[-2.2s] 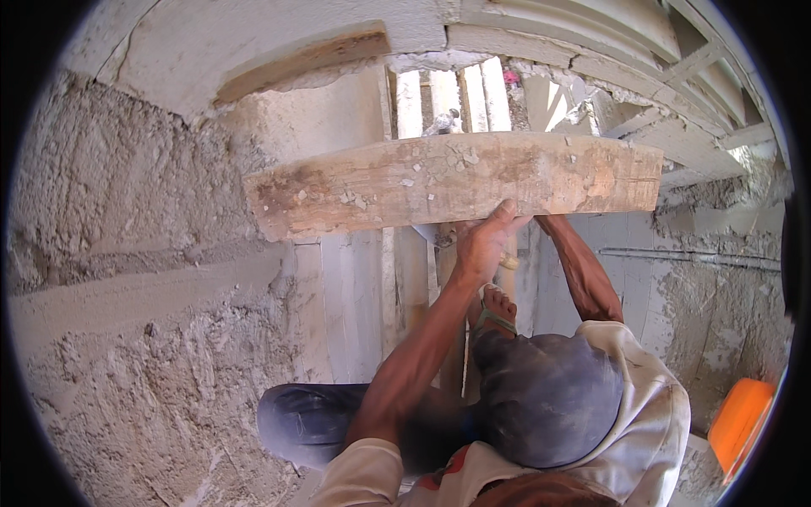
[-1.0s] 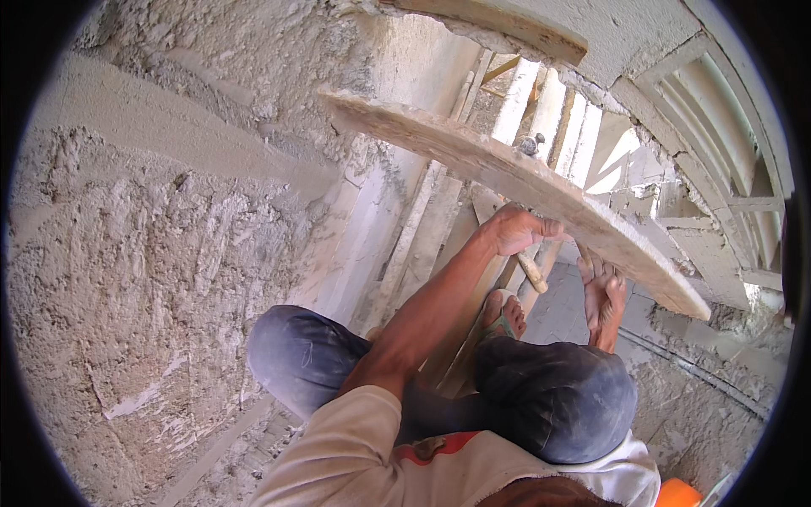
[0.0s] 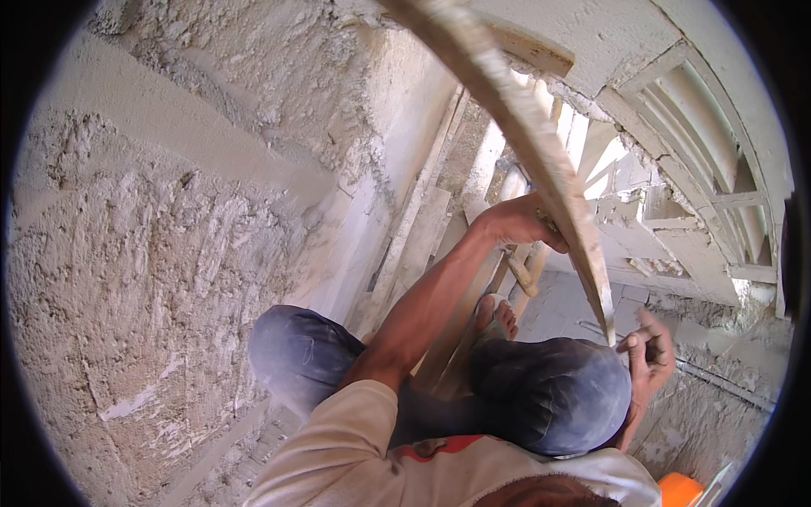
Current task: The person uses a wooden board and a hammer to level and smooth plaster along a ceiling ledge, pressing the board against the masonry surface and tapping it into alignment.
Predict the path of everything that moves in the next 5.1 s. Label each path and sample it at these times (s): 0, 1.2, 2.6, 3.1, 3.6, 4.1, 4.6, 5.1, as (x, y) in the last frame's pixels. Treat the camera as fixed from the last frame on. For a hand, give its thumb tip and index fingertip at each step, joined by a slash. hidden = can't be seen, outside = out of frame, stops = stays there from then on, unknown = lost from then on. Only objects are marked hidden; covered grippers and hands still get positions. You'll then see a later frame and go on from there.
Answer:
long wooden board: (539, 152) (586, 193) (531, 128) (538, 126) (531, 117) (532, 111) (559, 148) (552, 138)
left hand: (571, 250)/(581, 239) (635, 326)/(634, 312) (351, 28)/(370, 11) (381, 18)/(394, 8) (358, 29)/(377, 20) (342, 28)/(370, 10) (327, 35)/(355, 27) (329, 30)/(354, 23)
right hand: (628, 336)/(640, 315) (682, 289)/(683, 276) (616, 205)/(606, 189) (618, 194)/(610, 180) (607, 180)/(597, 163) (603, 153)/(587, 136) (607, 156)/(589, 140) (592, 144)/(577, 131)

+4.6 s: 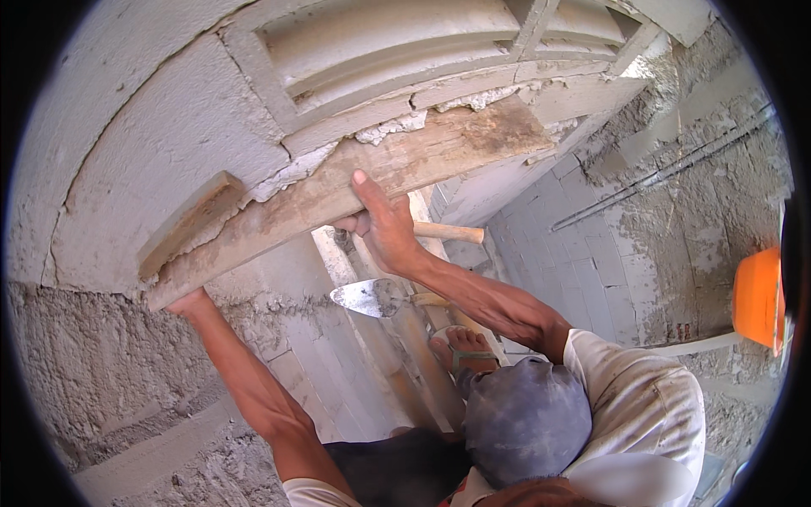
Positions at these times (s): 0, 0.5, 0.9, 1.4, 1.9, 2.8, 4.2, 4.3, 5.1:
long wooden board: (348, 184) (334, 185) (309, 200) (282, 208) (286, 201) (321, 186) (313, 187) stops
hammer with blue-banded wooden handle: (428, 229) (428, 229) (428, 229) (428, 229) (393, 220) (554, 236) (584, 144) (584, 149) (592, 152)
left hand: (145, 286)/(155, 254) (141, 287)/(149, 257) (145, 300)/(144, 265) (234, 215)/(233, 193) (244, 206)/(236, 192) (229, 217)/(231, 197) (225, 211)/(228, 191) stops
right hand: (360, 172)/(343, 168) (341, 178)/(326, 175) (338, 179)/(323, 178) (364, 162)/(339, 163) (419, 238)/(419, 215) (575, 261)/(587, 243) (623, 131)/(625, 125) (622, 131)/(624, 126) (623, 118)/(623, 111)

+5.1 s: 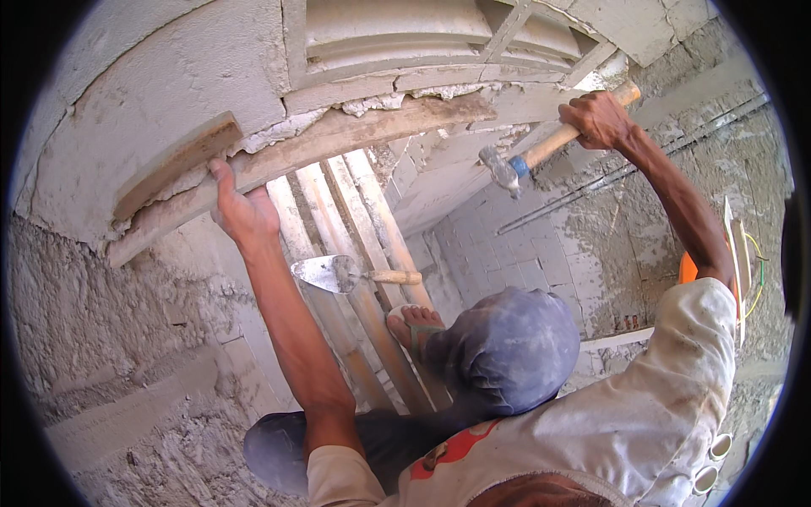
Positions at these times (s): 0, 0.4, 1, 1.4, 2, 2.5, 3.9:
long wooden board: (300, 151) (298, 149) (262, 160) (251, 156) (233, 164) (278, 150) (301, 150)
hammer with blue-banded wooden handle: (547, 147) (542, 122) (535, 122) (300, 217) (216, 237) (404, 164) (484, 236)
left hand: (216, 161)/(215, 147) (218, 159)/(216, 146) (222, 153)/(226, 143) (243, 139)/(261, 156) (237, 141)/(256, 131) (234, 145)/(251, 160) (297, 142)/(330, 109)
right hand: (577, 119)/(577, 113) (577, 113)/(576, 105) (565, 120)/(567, 112) (366, 202)/(332, 172) (261, 206)/(227, 184) (450, 159)/(434, 124) (504, 249)/(514, 243)

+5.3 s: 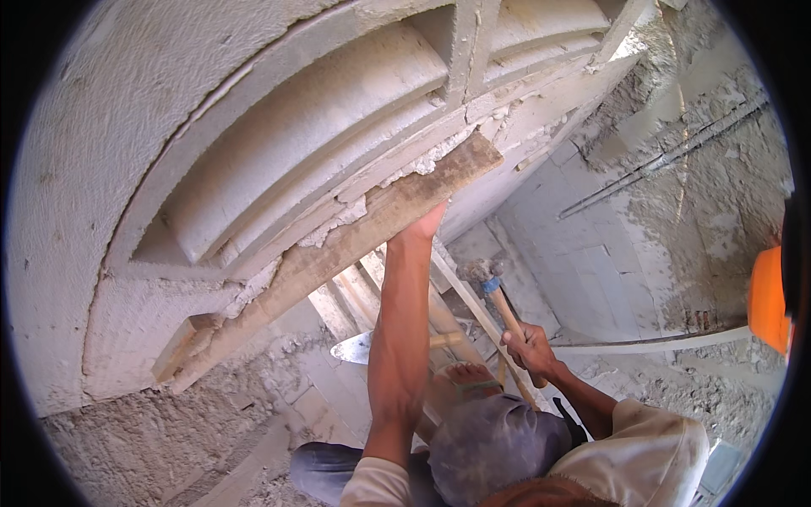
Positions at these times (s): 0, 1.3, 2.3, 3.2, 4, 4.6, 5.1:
long wooden board: (340, 248) (348, 248) (345, 246) (328, 250) (280, 278) (276, 271) (273, 270)
hammer with blue-banded wooden handle: (509, 319) (559, 201) (569, 195) (560, 165) (419, 317) (318, 329) (303, 348)
left hand: (371, 164)/(402, 136) (371, 165)/(400, 145) (368, 157)/(393, 133) (374, 147)/(397, 127) (206, 356)/(202, 322) (191, 362)/(186, 342) (189, 360)/(187, 339)
right hand: (506, 332)/(506, 343) (582, 205)/(601, 178) (583, 185)/(603, 159) (581, 172)/(602, 144) (444, 322)/(448, 306) (337, 322)/(340, 289) (324, 347)/(334, 312)

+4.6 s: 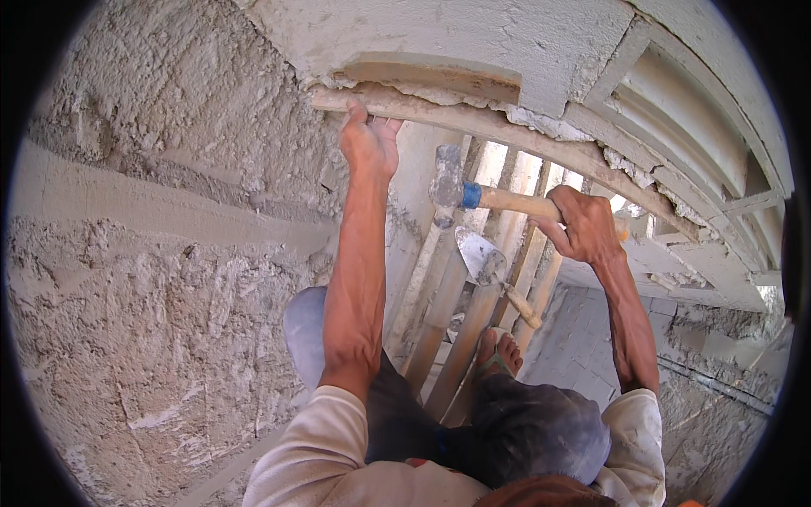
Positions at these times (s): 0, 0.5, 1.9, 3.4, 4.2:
hammer with blue-banded wooden handle: (509, 202) (483, 198) (495, 245) (482, 220) (465, 213)
left hand: (355, 100)/(364, 85) (356, 96)/(368, 85) (326, 78)/(347, 54) (398, 83)/(432, 65) (399, 77)/(425, 57)
right hand: (537, 214)/(559, 199) (507, 216)/(537, 205) (505, 268)/(523, 269) (479, 182)/(462, 198) (441, 152)/(416, 155)

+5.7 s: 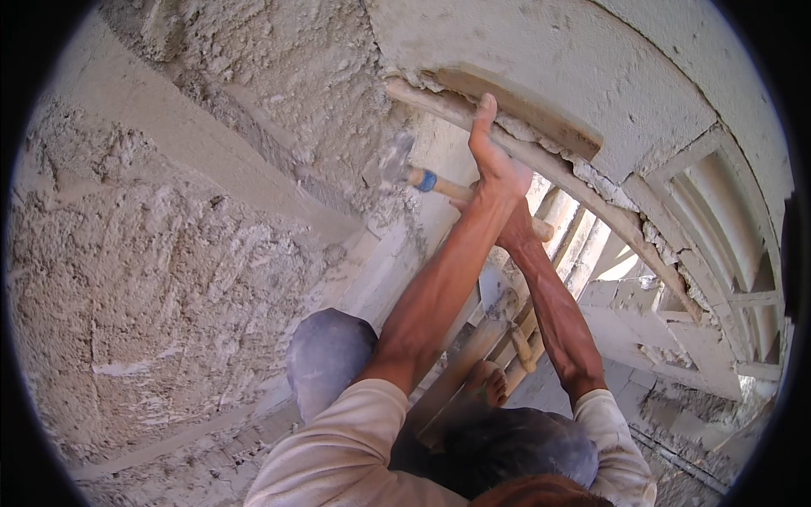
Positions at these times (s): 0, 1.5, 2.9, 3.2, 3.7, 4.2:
hammer with blue-banded wooden handle: (452, 190) (455, 204) (536, 322) (538, 322) (541, 329) (536, 331)
right hand: (454, 207)/(477, 201) (467, 212)/(471, 203) (536, 331)/(543, 343) (536, 331)/(544, 345) (539, 338)/(543, 354) (535, 339)/(538, 355)

